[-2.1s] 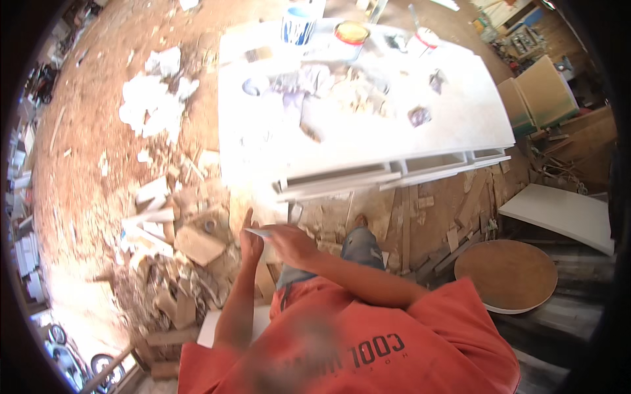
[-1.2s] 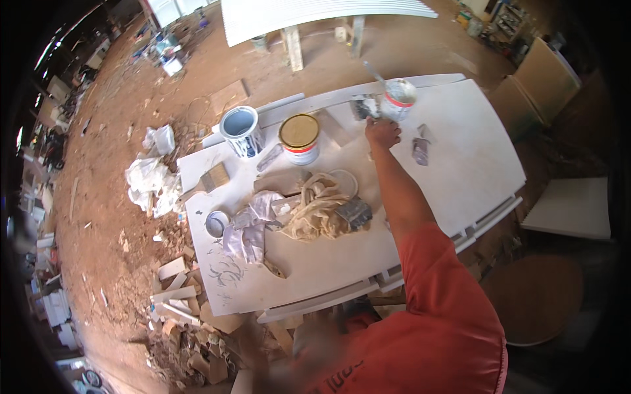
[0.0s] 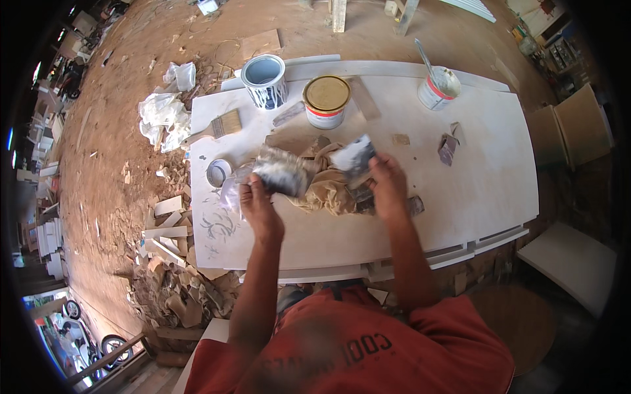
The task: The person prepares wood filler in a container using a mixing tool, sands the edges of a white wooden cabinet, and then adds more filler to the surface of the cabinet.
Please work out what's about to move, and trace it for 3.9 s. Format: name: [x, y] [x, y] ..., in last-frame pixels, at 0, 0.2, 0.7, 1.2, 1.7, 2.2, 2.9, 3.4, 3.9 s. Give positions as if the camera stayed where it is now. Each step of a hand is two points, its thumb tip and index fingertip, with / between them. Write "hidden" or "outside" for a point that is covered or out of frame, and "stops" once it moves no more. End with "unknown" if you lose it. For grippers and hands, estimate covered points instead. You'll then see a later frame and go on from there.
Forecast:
large putty-crusted metal scraper: [282, 172] [277, 200] [297, 217] [301, 196] [329, 183] [317, 165] [298, 147] [339, 190] [375, 199]
small black scraper with white edge: [354, 161] [380, 133] [375, 103] [424, 110] [403, 155] [428, 140] [426, 184] [430, 187] [434, 190]
gold can lid: [326, 94] [326, 94] [339, 65] [377, 106] stops
red and white can with gold rim: [326, 106] [326, 106] [326, 106] [326, 106] [337, 119] [323, 109] [320, 104] [326, 104] [326, 104]
red and white putty-smeared can: [439, 90] [439, 90] [439, 90] [439, 90] [439, 90] [441, 88] [408, 136] [414, 137] [414, 150]
long mixing stick: [426, 62] [426, 62] [426, 62] [426, 62] [426, 62] [426, 62] [425, 145] [395, 151] [454, 150]
left hand: [255, 179]/[259, 174] [267, 191]/[261, 185] [293, 229]/[300, 193] [279, 165]/[283, 170] [319, 127]/[313, 114] [309, 121]/[308, 129] [305, 111]/[306, 112] [364, 147]/[358, 134] [394, 155]/[391, 139]
right hand: [371, 160]/[370, 157] [364, 97]/[365, 100] [333, 85]/[347, 51] [436, 97]/[423, 101] [408, 151]/[403, 141] [437, 110]/[437, 113] [416, 157]/[415, 154] [391, 161]/[393, 148] [440, 148]/[437, 151]

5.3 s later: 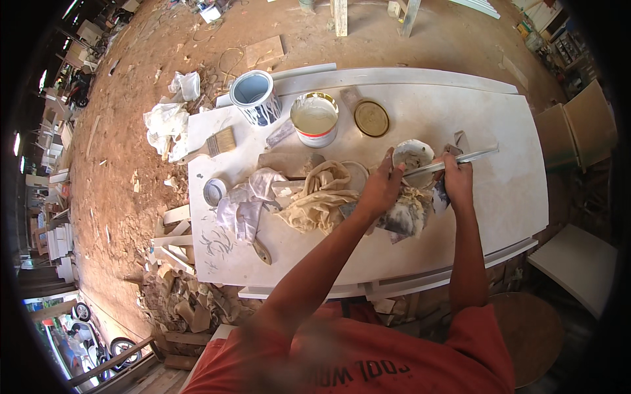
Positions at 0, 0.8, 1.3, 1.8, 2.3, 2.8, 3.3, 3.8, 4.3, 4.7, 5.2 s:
large putty-crusted metal scraper: [406, 213] [379, 182] [378, 176] [382, 177] [386, 184] [487, 368] [343, 390] [248, 342] [244, 332] [233, 302] [241, 300]
small black scraper with white edge: [440, 195] [466, 227] hidden hidden hidden [432, 252] [414, 300] [269, 356] [260, 356] [275, 313] [266, 299]
long mixing stick: [451, 162] [480, 188] [454, 234] [437, 241] [453, 219] [440, 166] stops
left hand: [401, 165]/[390, 149] [361, 176]/[352, 167] [361, 171]/[360, 167] [382, 190]/[380, 174] [384, 196]/[385, 183] [418, 388]/[434, 354] outside/[354, 390] [243, 341]/[249, 330] [242, 335]/[245, 327] [222, 299]/[229, 286] [231, 293]/[238, 281]
right hand: [448, 151]/[436, 161] [483, 181]/[468, 178] [447, 233]/[442, 217] [429, 242]/[429, 225] [442, 211]/[443, 199] [451, 221]/[427, 227] [424, 310]/[425, 298] [277, 364]/[266, 356] [264, 359]/[258, 351] [280, 322]/[272, 308] [269, 311]/[260, 297]

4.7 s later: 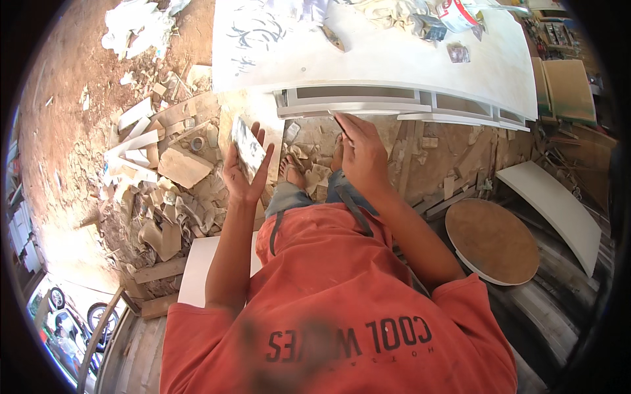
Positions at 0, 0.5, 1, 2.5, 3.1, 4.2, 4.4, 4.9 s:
large putty-crusted metal scraper: [247, 148] [263, 139] [264, 136] [314, 161] [405, 142] [391, 165] [380, 173] [340, 166]
small black scraper with white edge: [341, 126] [314, 120] [318, 122] [443, 159] [473, 143] [466, 137] [454, 136] [458, 132]
left hand: [231, 143]/[242, 124] [249, 129]/[260, 110] [249, 127]/[262, 109] [297, 143]/[315, 141] [397, 123]/[402, 126] [383, 152]/[384, 144] [369, 161]/[372, 151] [327, 150]/[337, 143]
right hand: [346, 142]/[340, 116] [314, 141]/[306, 117] [320, 143]/[304, 126] [440, 166]/[447, 150] [470, 151]/[477, 138] [465, 157]/[466, 134] [454, 160]/[452, 134] [448, 144]/[458, 121]

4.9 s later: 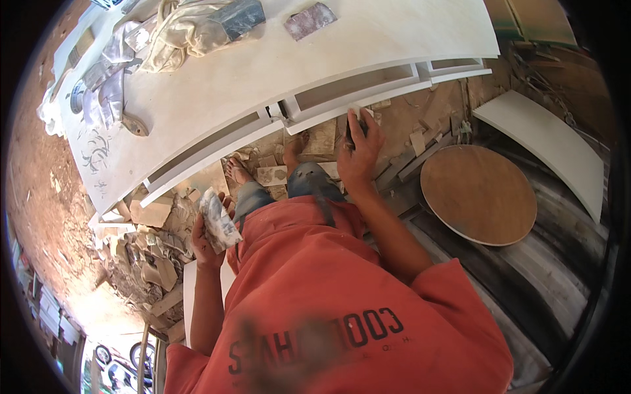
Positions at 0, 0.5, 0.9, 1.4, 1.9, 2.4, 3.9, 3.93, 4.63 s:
large putty-crusted metal scraper: [219, 220] [200, 226] [203, 224] [202, 221] [179, 210] [181, 211] [174, 227] [174, 227] [182, 219]
small black scraper with white edge: [356, 125] [342, 124] [363, 121] [316, 137] [258, 145] [245, 159] [227, 159] [221, 163] [207, 191]
left hand: [198, 215]/[213, 194] [180, 222]/[196, 202] [183, 220]/[197, 201] [182, 230]/[183, 212] [174, 226]/[161, 215] [173, 226]/[165, 213] [154, 231]/[164, 210] [154, 230]/[164, 209] [162, 231]/[165, 212]
right hand: [348, 143]/[350, 111] [328, 142]/[335, 113] [359, 131]/[362, 105] [321, 150]/[314, 129] [263, 164]/[253, 137] [246, 172]/[240, 147] [228, 168]/[222, 149] [225, 172]/[217, 152] [216, 195]/[206, 174]

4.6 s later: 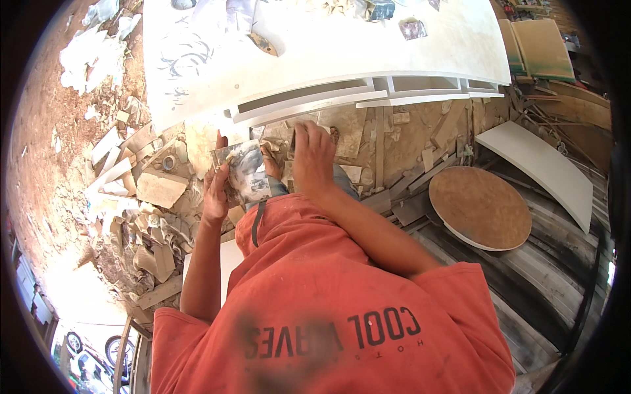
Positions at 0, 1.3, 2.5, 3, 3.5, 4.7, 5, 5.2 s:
large putty-crusted metal scraper: [244, 172] [269, 152] [346, 26] [324, 32] hidden hidden hidden hidden
small black scraper with white edge: [295, 140] [318, 173] outside [441, 29] stops
red and white can with gold rim: hidden outside outside outside outside [518, 161] [518, 125] [519, 100]
left hand: [219, 180]/[224, 161] [260, 154]/[273, 141] [350, 14]/[335, 18] outside outside [513, 168]/[511, 164] [520, 137]/[518, 130] [521, 113]/[518, 109]
right hand: [307, 144]/[307, 119] [316, 191]/[300, 172] outside [442, 25]/[447, 16] [482, 75]/[483, 59] [524, 168]/[519, 164] [521, 133]/[517, 129] [524, 106]/[519, 101]

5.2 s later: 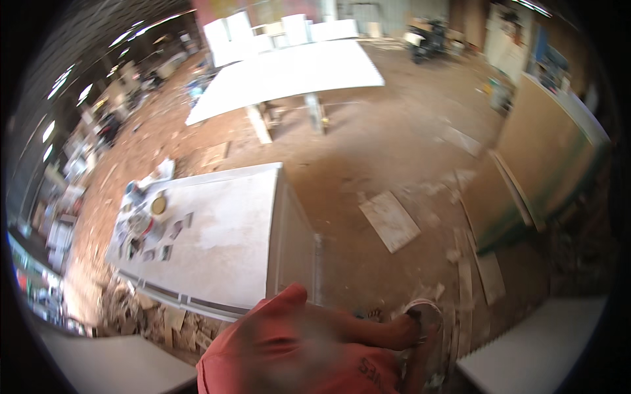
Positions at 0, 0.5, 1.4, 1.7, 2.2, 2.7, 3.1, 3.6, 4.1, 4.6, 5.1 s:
red and white can with gold rim: [423, 317] [442, 202] [440, 90] [446, 76] [449, 60] [470, 57] [478, 58] [482, 71] [483, 76] [483, 84] [473, 88]
translucent plastic jerrycan: [500, 96] [500, 96] [500, 96] [500, 96] [500, 96] [500, 96] [500, 96] [500, 96] [500, 96] [498, 90] [485, 88]
left hand: [409, 344]/[407, 337] [449, 217]/[447, 220] [437, 83]/[431, 91] [444, 69]/[442, 76] [447, 56]/[448, 61] [468, 53]/[467, 58] [477, 55]/[477, 59] [480, 69]/[479, 71] [482, 74]/[480, 77] [483, 82]/[479, 84] [474, 89]/[469, 88]
right hand: [433, 326]/[432, 316] [456, 197]/[449, 197] [445, 86]/[444, 91] [454, 75]/[449, 80] [466, 69]/[467, 72] [477, 106]/[477, 111] [494, 75]/[495, 77] [498, 86]/[502, 90] [497, 89]/[501, 93] [497, 85]/[498, 87] [479, 84]/[480, 85]

